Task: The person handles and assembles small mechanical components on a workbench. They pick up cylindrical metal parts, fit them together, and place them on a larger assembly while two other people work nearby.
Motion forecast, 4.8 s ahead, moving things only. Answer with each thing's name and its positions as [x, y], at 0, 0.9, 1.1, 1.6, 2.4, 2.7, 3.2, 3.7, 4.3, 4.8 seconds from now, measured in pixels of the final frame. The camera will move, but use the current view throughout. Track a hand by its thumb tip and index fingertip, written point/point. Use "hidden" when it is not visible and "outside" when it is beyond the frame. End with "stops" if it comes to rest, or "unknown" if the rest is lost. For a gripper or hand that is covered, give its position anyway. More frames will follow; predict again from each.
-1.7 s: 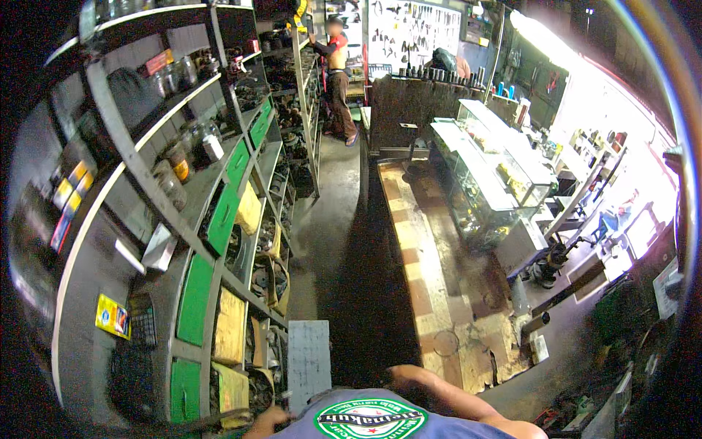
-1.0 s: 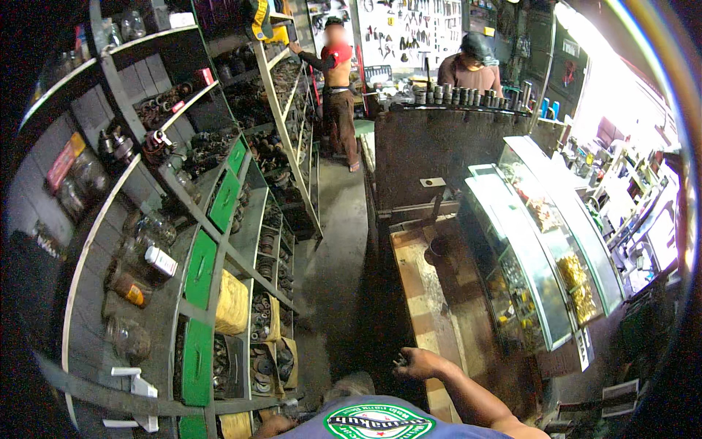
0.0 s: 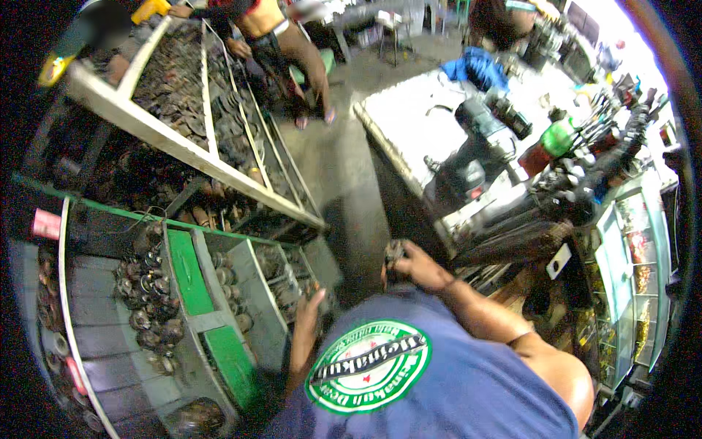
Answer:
silver solenoid with wire and clamp: [311, 291] [365, 105] [362, 94] [362, 73] [353, 65] [352, 69] stops
black solenoid: [396, 258] [388, 105] [379, 91] [369, 66] [355, 49] [355, 54] [354, 57] [354, 55] [352, 56] [365, 66]
left hand: [321, 293]/[318, 285] [370, 102]/[377, 110] [367, 88]/[374, 95] [367, 71]/[372, 77] [355, 57]/[361, 65] [355, 61]/[358, 69] [355, 62]/[357, 70] [355, 63]/[358, 71] stops
right hand: [391, 266]/[387, 250] [381, 120]/[401, 117] [374, 105]/[391, 102] [361, 83]/[381, 81] [369, 58]/[366, 65] [370, 64]/[363, 69] [368, 66]/[362, 71] [368, 64]/[363, 68] [366, 65]/[362, 70] [361, 77]/[380, 81]

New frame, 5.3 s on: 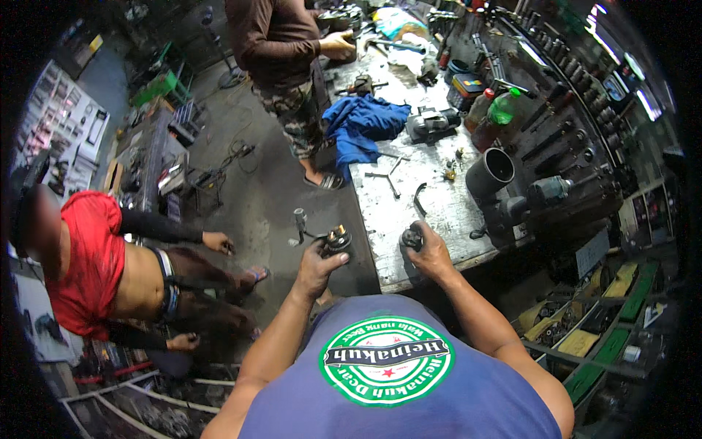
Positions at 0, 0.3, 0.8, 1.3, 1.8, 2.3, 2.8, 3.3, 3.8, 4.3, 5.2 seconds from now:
silver solenoid with wire and clamp: [336, 241] [347, 247] [342, 234] [364, 225] [365, 225] [364, 229] [365, 233] [368, 233] [375, 235] [381, 228] [332, 231]
brass terminal clamp: [449, 173] [449, 173] [453, 180] [409, 210] [402, 216] [378, 223] [375, 226] [379, 226] [385, 225] [393, 216] [343, 216]
left hand: [344, 257]/[341, 238] [361, 259]/[353, 238] [350, 253]/[346, 221] [365, 243]/[368, 209] [367, 242]/[372, 211] [367, 247]/[372, 215] [370, 252]/[370, 219] [373, 251]/[372, 216] [379, 255]/[381, 219] [387, 242]/[388, 212] [343, 240]/[338, 215]
right hand: [404, 247]/[411, 223] [436, 209]/[446, 186] [451, 185]/[454, 175] [408, 218]/[411, 200] [404, 222]/[399, 202] [380, 241]/[378, 216] [381, 243]/[379, 221] [381, 243]/[383, 217] [390, 249]/[389, 212] [430, 235]/[438, 207] [477, 182]/[490, 169]

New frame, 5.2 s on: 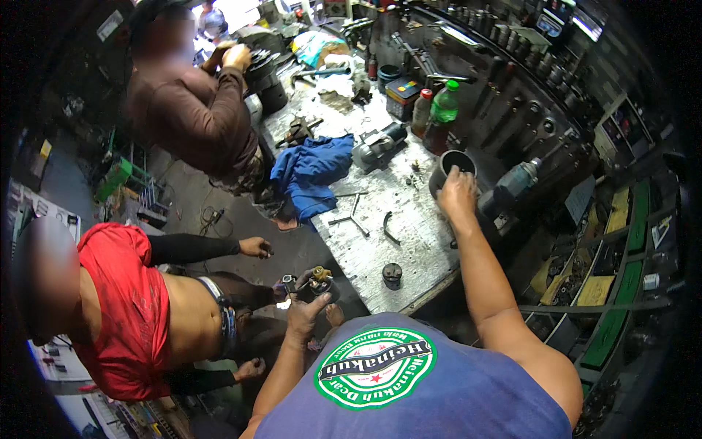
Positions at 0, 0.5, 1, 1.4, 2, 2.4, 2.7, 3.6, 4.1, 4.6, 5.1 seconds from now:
silver solenoid with wire and clamp: [316, 289] [297, 285] [292, 286] [297, 291] [293, 307] [291, 299] [301, 308] [314, 312] [318, 312] [323, 304] [375, 269]
brass terminal clamp: [320, 273] [301, 273] [297, 272] [301, 279] [294, 294] [293, 286] [305, 292] [317, 297] [323, 297] [331, 290] [384, 256]
hollow metal cylinder: [453, 173] [408, 193] [364, 231] stops
starter motor: [380, 146] [380, 146] [380, 146] [380, 146] [382, 149] [389, 136] [371, 201] [369, 211] [366, 200] stops
left hand: [329, 294]/[316, 270] [308, 293]/[297, 269] [306, 293]/[294, 270] [310, 297]/[298, 275] [306, 309]/[293, 290] [304, 304]/[289, 282] [315, 313]/[299, 287] [328, 319]/[313, 291] [332, 319]/[319, 292] [339, 315]/[325, 286] [386, 289]/[376, 252]
right hand: [442, 186]/[450, 169] [416, 216]/[416, 203] [382, 254]/[376, 251] [382, 205]/[386, 183] [384, 134]/[383, 144] [394, 165]/[403, 139] [383, 224]/[397, 178] [380, 224]/[388, 196] [376, 223]/[385, 197] [389, 228]/[410, 192] [383, 288]/[385, 246]

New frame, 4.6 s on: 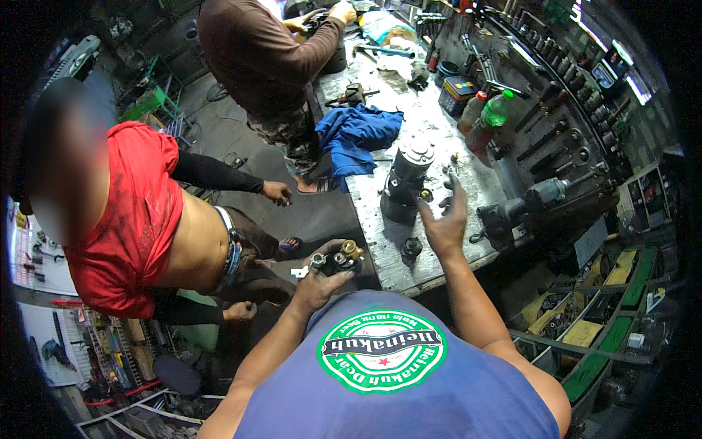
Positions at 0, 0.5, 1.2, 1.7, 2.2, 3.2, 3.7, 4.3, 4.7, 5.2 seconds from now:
silver solenoid with wire and clamp: [339, 261] [406, 236] [433, 192] [431, 188] [443, 198] [450, 241] stops
brass terminal clamp: [351, 249] [414, 226] [440, 186] [440, 183] [453, 192] [456, 237] [459, 238] [466, 237] [474, 232] [468, 234]
left hand: [353, 276]/[346, 244] [409, 258]/[408, 220] [382, 225]/[373, 198] [380, 210]/[368, 181] [371, 221]/[357, 191] [409, 260]/[399, 236] [406, 263]/[398, 238] stops
right hand: [422, 205]/[450, 177] [404, 258]/[417, 217] [424, 207]/[443, 179] [423, 204]/[441, 177] [431, 214]/[451, 185] [440, 247]/[458, 231] [450, 243]/[463, 230] [460, 237]/[470, 231] [467, 234]/[477, 226] [464, 237]/[472, 229]

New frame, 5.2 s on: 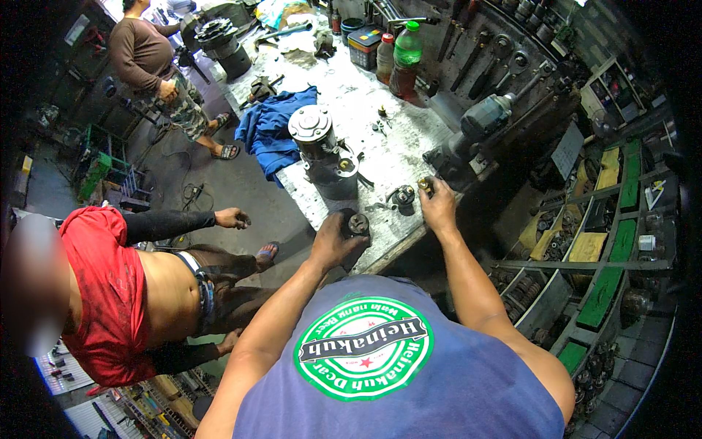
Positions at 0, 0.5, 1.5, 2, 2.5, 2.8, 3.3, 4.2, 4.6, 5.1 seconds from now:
black solenoid: [356, 225] [354, 224] [355, 224] [355, 224] [334, 245] [309, 238] [291, 242] [268, 222] [272, 225] [286, 232]
L-shaped metal socket wrench: hidden hidden hidden hidden hidden hidden [372, 1] outside [416, 18] [359, 112]
left hand: [362, 238]/[349, 212] [362, 236]/[345, 215] [362, 239]/[350, 216] [360, 239]/[347, 215] [345, 259]/[336, 231] [326, 251]/[312, 228] [313, 250]/[299, 234] [259, 217]/[281, 211] [258, 208]/[282, 210] [269, 213]/[295, 212]
right hand: [420, 189]/[427, 178] [420, 188]/[423, 171] [414, 179]/[418, 171] [381, 216]/[380, 205] [354, 243]/[354, 235] [352, 226]/[347, 202] [397, 14]/[401, 14] outside [421, 1]/outside [360, 121]/[364, 122]

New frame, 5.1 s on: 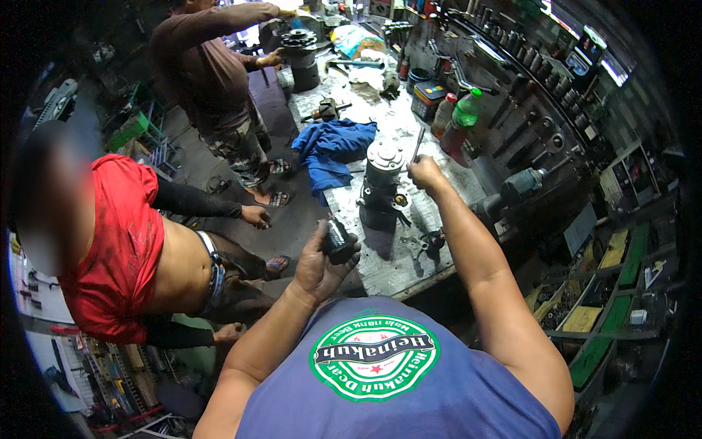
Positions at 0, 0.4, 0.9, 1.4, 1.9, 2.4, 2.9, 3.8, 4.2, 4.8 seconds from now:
black solenoid: [338, 241] [351, 235] [378, 231] [406, 198] [403, 193] [403, 189] [432, 198] [409, 193] stops
L-shaped metal socket wrench: [416, 157] [405, 176] [414, 167] stops
left hand: [319, 222]/[343, 228] [332, 216]/[360, 224] [386, 238]/[382, 218] [382, 175]/[386, 145] [382, 177]/[389, 149] unknown
right hand: [408, 165]/[410, 167] [397, 183]/[405, 184] [394, 256]/[393, 221] [399, 215]/[410, 185] [400, 212]/[404, 181] [401, 208]/[407, 175] [419, 206]/[434, 180] [391, 207]/[414, 182] [391, 205]/[412, 178] [391, 210]/[408, 185]

